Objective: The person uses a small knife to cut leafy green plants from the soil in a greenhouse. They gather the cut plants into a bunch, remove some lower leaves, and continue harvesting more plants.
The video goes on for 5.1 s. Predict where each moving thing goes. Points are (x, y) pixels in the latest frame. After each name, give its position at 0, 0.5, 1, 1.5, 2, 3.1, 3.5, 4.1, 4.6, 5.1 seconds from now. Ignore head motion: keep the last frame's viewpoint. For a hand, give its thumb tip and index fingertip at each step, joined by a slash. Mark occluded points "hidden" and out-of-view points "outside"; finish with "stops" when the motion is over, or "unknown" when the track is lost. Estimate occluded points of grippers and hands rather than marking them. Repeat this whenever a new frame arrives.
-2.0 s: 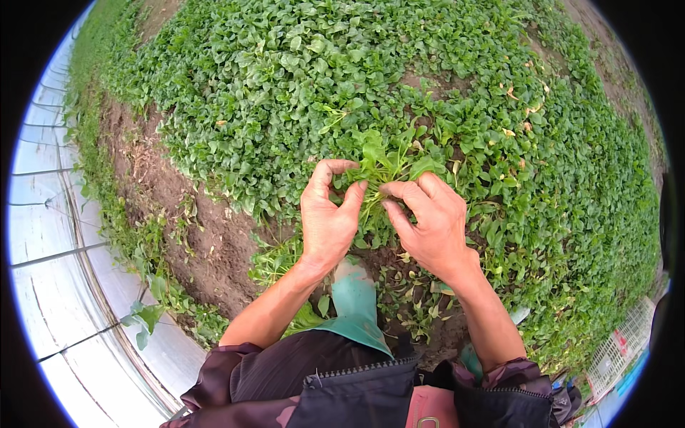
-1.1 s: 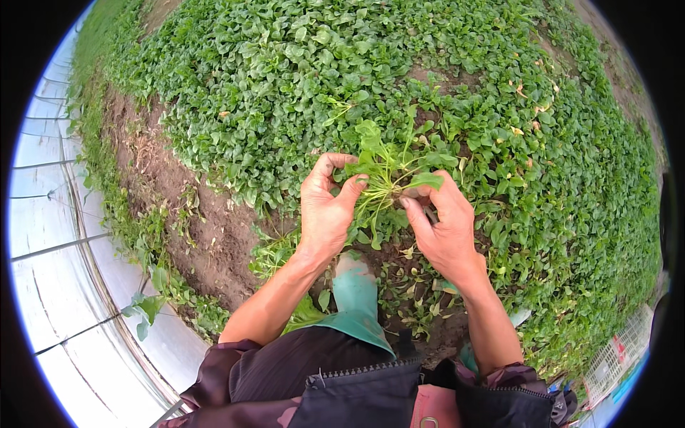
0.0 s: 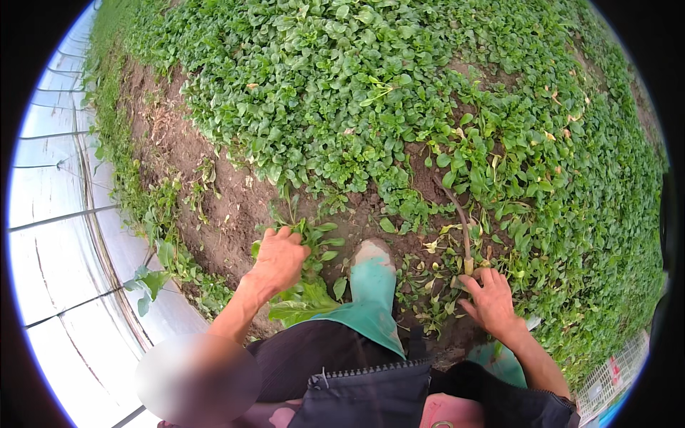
weeding knife with green and yellow T-handle: (467, 238) (463, 234) (470, 239) (495, 240) (479, 238) (479, 241) (465, 233) (471, 240) (462, 239) (457, 266)
small leafy green plant: hidden hidden hidden hidden hidden (395, 208) (395, 208) (394, 222) (416, 172) (429, 194)
left hand: (295, 263)/(297, 259) (381, 212)/(395, 201) (391, 199)/(398, 191) (399, 219)/(408, 212) (392, 218)/(403, 212) (374, 209)/(388, 202) (376, 200)/(394, 179) (365, 210)/(379, 205) (398, 169)/(398, 162) (413, 185)/(412, 175)
right hand: (466, 301)/(464, 279) (464, 291)/(464, 276) (481, 301)/(486, 279) (519, 286)/(520, 258) (501, 271)/(498, 255) (498, 282)/(498, 261) (479, 267)/(479, 245) (486, 279)/(486, 258) (471, 286)/(474, 259) (478, 239)/(487, 237)

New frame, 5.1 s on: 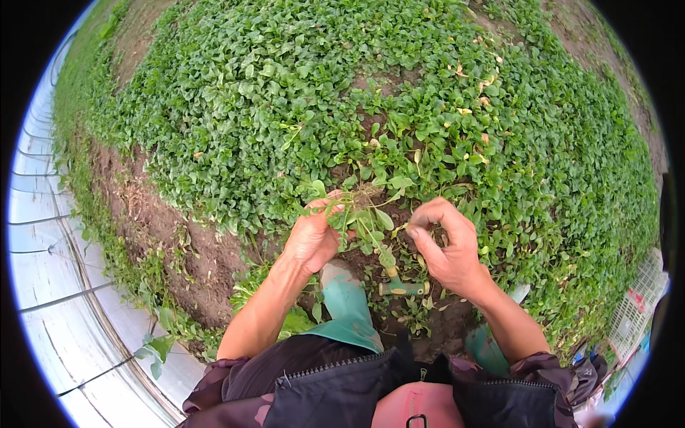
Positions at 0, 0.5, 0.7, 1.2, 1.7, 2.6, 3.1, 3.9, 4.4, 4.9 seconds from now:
weeding knife with green and yellow T-handle: (391, 267) (391, 267) (391, 267) (391, 267) (391, 267) (391, 267) (391, 267) (391, 226) (391, 165) (382, 159)
small leafy green plant: (362, 207) (358, 209) (355, 212) (352, 210) (353, 207) (366, 205) (309, 282) hidden hidden hidden
left hand: (341, 203)/(341, 194) (344, 202)/(353, 200) (338, 207)/(353, 201) (337, 205)/(350, 203) (344, 202)/(353, 201) (353, 210)/(351, 208) (292, 280)/(290, 275) (332, 170)/(333, 145) (269, 95)/(264, 76) (303, 102)/(314, 81)
right hand: (406, 232)/(415, 227) (376, 221)/(380, 205) (375, 222)/(380, 216) (391, 198)/(396, 181) (377, 219)/(376, 211) (375, 215)/(375, 196) (399, 274)/(404, 256) (449, 271)/(456, 263) (474, 213)/(478, 206) (465, 204)/(467, 197)

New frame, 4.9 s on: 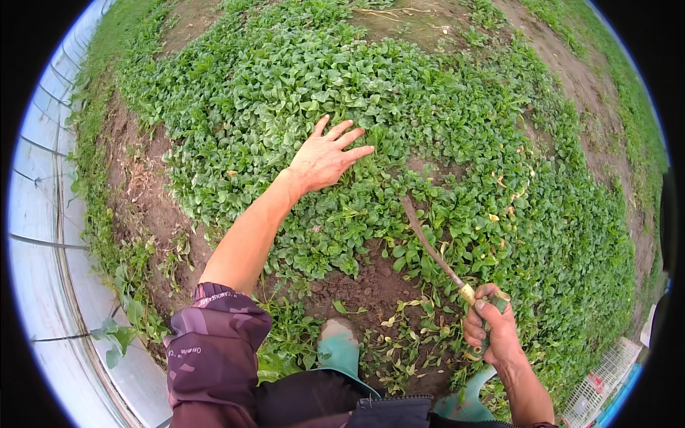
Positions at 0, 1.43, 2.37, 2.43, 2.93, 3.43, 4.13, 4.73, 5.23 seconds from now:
weeding knife with green and yellow T-handle: (445, 267) (413, 219) (422, 200) (420, 198) (429, 181) (407, 198) (415, 201) (428, 192) (441, 190)
left hand: (354, 161)/(372, 144) (345, 167)/(350, 154) (358, 167)/(366, 152) (367, 165)/(371, 149) (376, 154)/(373, 147) (371, 152)/(363, 150) (363, 155)/(353, 154) (359, 153)/(352, 150) (355, 152)/(350, 148)
right hand: (478, 302)/(480, 296) (452, 252)/(452, 245) (459, 221)/(455, 214) (454, 216)/(450, 212) (468, 183)/(465, 185) (423, 235)/(431, 223) (429, 243)/(434, 226) (452, 225)/(451, 218) (469, 217)/(465, 208)

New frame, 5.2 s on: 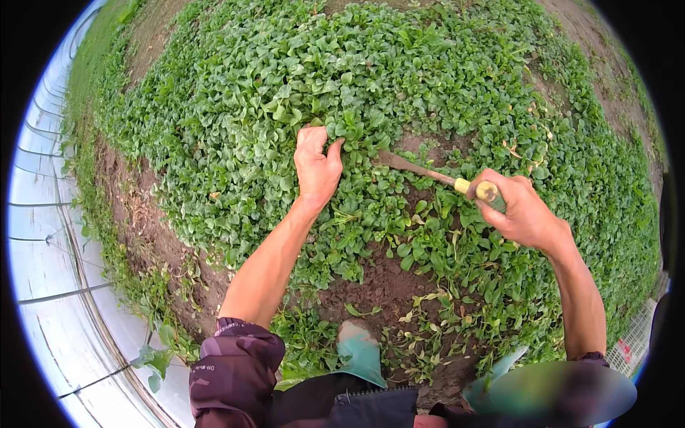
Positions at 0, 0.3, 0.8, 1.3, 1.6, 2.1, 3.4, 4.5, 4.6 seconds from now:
weeding knife with green and yellow T-handle: (441, 178) (433, 180) (420, 187) (417, 193) (419, 201) hidden (423, 233) stops
large leafy green plant with pale stems: (353, 134) (352, 130) (342, 122) (335, 73) (367, 109) (425, 223) (398, 249) (390, 248) (389, 250)
left hand: (338, 142)/(331, 139) (338, 139)/(332, 134) (331, 126)/(328, 125) (343, 111)/(351, 97) (337, 119)/(337, 102) (397, 224)/(403, 207) (377, 207)/(394, 220) (366, 211)/(381, 219) (361, 214)/(371, 226)
right hand: (479, 204)/(474, 194) (465, 208)/(462, 196) (452, 223)/(452, 211) (437, 232)/(440, 222) (438, 249)/(441, 233) (448, 242)/(454, 208) (415, 265)/(417, 252) (430, 280)/(436, 277) (427, 286)/(432, 284)

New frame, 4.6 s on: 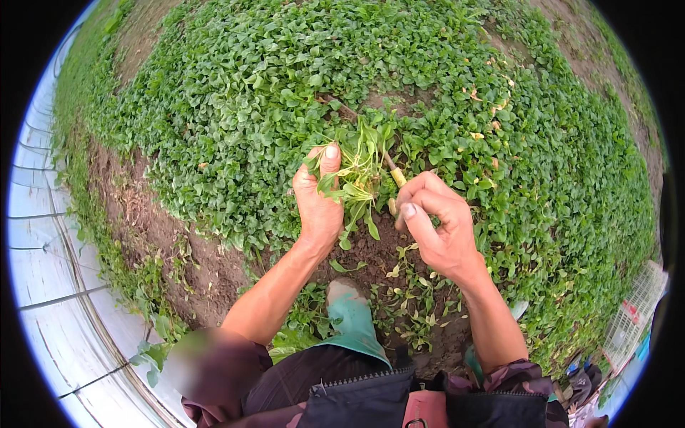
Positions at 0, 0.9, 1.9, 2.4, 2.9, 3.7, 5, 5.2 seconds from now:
large leafy green plant with pale stems: (359, 178) (359, 173) (377, 183) (372, 196) (370, 203) (358, 196) (358, 187) (355, 184)
left hand: (329, 146)/(341, 161) (332, 148)/(340, 162) (355, 156)/(360, 169) (361, 161)/(363, 178) (353, 157)/(362, 176) (337, 153)/(357, 165) (328, 163)/(359, 162) (326, 162)/(359, 160)
right hand: (398, 206)/(403, 204) (417, 215)/(418, 218) (388, 195)/(396, 189) (384, 190)/(394, 184) (396, 207)/(408, 197) (403, 242)/(405, 239) (379, 203)/(381, 191) (386, 200)/(390, 189)

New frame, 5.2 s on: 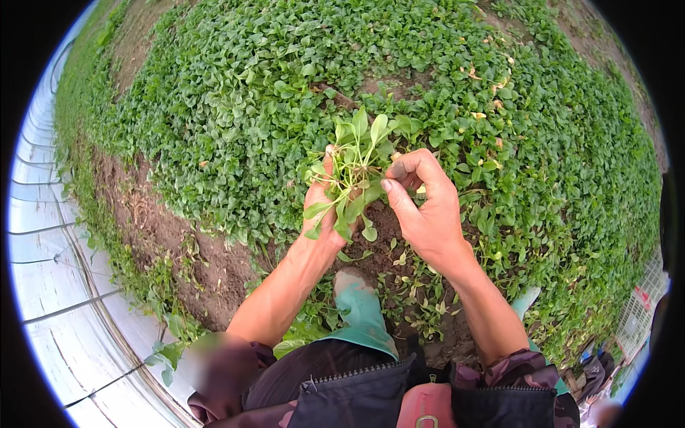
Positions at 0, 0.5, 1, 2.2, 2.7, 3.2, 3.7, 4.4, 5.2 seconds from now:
large leafy green plant with pale stems: (353, 171) (354, 176) (348, 180) (350, 187) (338, 185) (346, 191) (350, 197) (355, 184) (338, 206)
left hand: (321, 151)/(355, 147) (326, 148)/(351, 156) (319, 150)/(347, 154) (321, 166)/(346, 169) (312, 151)/(331, 165) (321, 154)/(335, 172) (332, 160)/(340, 176) (344, 179)/(337, 185) (343, 199)/(349, 199)
right hand: (384, 185)/(387, 174) (372, 196)/(380, 190) (374, 205)/(373, 190) (400, 177)/(399, 182) (402, 244)/(410, 252) (388, 230)/(401, 234) (363, 213)/(368, 208) (374, 194)/(392, 209) (350, 207)/(362, 213)

